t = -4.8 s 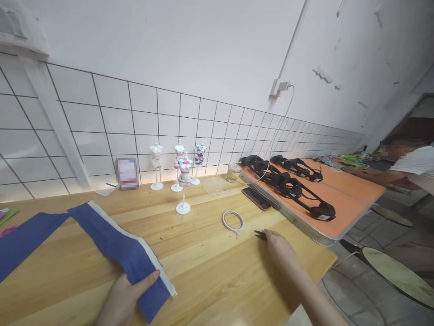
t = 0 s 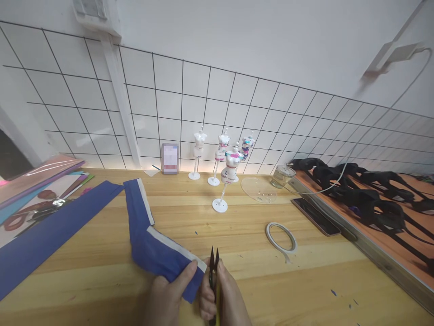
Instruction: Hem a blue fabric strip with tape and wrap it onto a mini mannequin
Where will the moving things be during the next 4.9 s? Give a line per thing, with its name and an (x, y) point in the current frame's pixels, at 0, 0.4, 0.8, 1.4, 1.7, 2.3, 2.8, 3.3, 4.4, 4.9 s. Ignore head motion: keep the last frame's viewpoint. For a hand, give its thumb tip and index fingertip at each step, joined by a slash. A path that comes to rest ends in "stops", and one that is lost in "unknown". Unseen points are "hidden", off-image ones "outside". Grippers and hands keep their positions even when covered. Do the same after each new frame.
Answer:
blue fabric strip with white tape edge: (160, 239) (163, 234) (155, 231) (152, 232) (153, 233) (158, 235) stops
yellow and black thread snips: (214, 281) (220, 278) (212, 275) (203, 297) (202, 299) (202, 300) (201, 297) (200, 295) (202, 292) (201, 290)
right hand: (219, 260)/(201, 269) (201, 270)/(204, 281) (206, 270)/(198, 270) (204, 274)/(190, 290) (201, 276)/(189, 295) (200, 279)/(193, 299) (201, 278)/(196, 300) (200, 278)/(194, 299) (200, 277)/(193, 297) (200, 276)/(194, 295)

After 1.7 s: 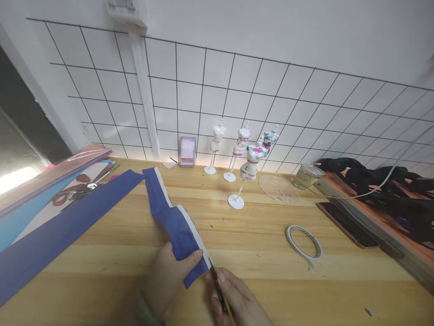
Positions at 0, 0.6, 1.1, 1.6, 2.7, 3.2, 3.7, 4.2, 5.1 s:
blue fabric strip with white tape edge: (172, 221) (177, 224) (176, 223) (177, 223) (177, 223) (177, 223) (177, 223) (180, 226) (187, 231)
yellow and black thread snips: (219, 291) (219, 291) (218, 289) (217, 286) (218, 284) (218, 282) (220, 287) (221, 288) (221, 280)
left hand: (201, 247)/(196, 244) (206, 253)/(201, 250) (205, 254)/(202, 253) (205, 253)/(201, 253) (205, 251)/(202, 252) (206, 252)/(203, 254) (207, 252)/(203, 255) (209, 257)/(204, 255) (214, 266)/(211, 262)
right hand: (218, 268)/(205, 284) (217, 271)/(209, 288) (218, 270)/(211, 290) (217, 271)/(210, 289) (217, 269)/(209, 287) (218, 268)/(210, 285) (218, 269)/(212, 290) (220, 268)/(217, 294) (220, 263)/(209, 264)

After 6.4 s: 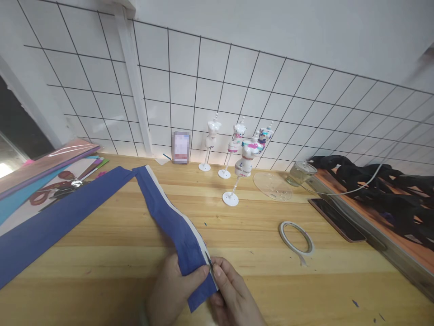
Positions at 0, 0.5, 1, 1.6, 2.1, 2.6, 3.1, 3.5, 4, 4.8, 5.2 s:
blue fabric strip with white tape edge: (179, 229) (179, 230) (179, 230) (177, 230) (175, 229) (176, 232) (182, 238) stops
yellow and black thread snips: (214, 274) (213, 272) (212, 270) (210, 269) (210, 273) (212, 279) (211, 270) (212, 268) (212, 267) (211, 265) (211, 264)
left hand: (207, 263)/(205, 259) (207, 264)/(205, 258) (208, 264)/(206, 259) (198, 246)/(199, 252) (198, 248)/(196, 243) (198, 248)/(194, 245) (207, 258)/(202, 253) (206, 259)/(203, 244) (207, 260)/(205, 246) stops
right hand: (214, 264)/(206, 271) (214, 264)/(207, 271) (214, 264)/(209, 272) (214, 268)/(204, 276) (214, 271)/(201, 269) (213, 279)/(210, 249) (217, 264)/(211, 247) stops

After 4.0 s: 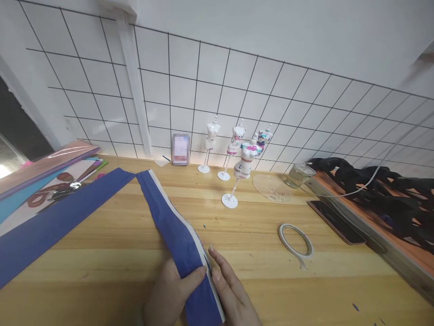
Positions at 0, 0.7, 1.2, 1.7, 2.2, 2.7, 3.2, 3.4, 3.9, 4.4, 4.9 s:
blue fabric strip with white tape edge: (182, 241) (182, 241) (183, 241) (181, 243) (187, 249) (187, 251) stops
left hand: (206, 264)/(203, 249) (205, 263)/(203, 249) (206, 264)/(204, 250) (200, 252)/(198, 243) (208, 263)/(203, 252) (208, 264)/(204, 252) (209, 265)/(206, 252) (210, 265)/(207, 248) (210, 265)/(207, 248) (208, 261)/(206, 249) (204, 257)/(202, 250)

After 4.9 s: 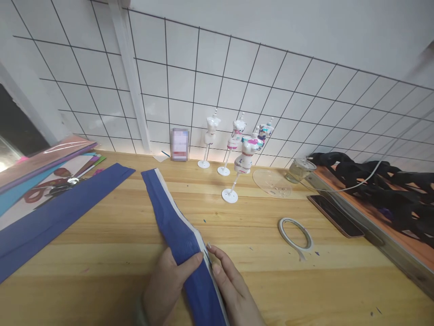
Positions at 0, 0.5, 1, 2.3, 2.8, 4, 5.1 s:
blue fabric strip with white tape edge: (185, 246) (191, 250) (191, 249) (187, 244) (192, 246) (194, 246) (188, 244)
left hand: (205, 250)/(202, 243) (210, 257)/(206, 244) (210, 256)/(207, 246) (203, 243)/(201, 236) (208, 251)/(203, 240) (210, 251)/(206, 241) (203, 238)/(204, 231)

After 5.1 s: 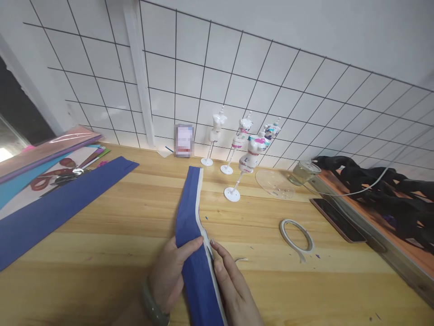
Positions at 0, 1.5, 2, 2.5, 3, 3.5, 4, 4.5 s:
left hand: (206, 234)/(206, 228) (204, 235)/(202, 237) (203, 234)/(200, 235) (202, 234)/(200, 232) stops

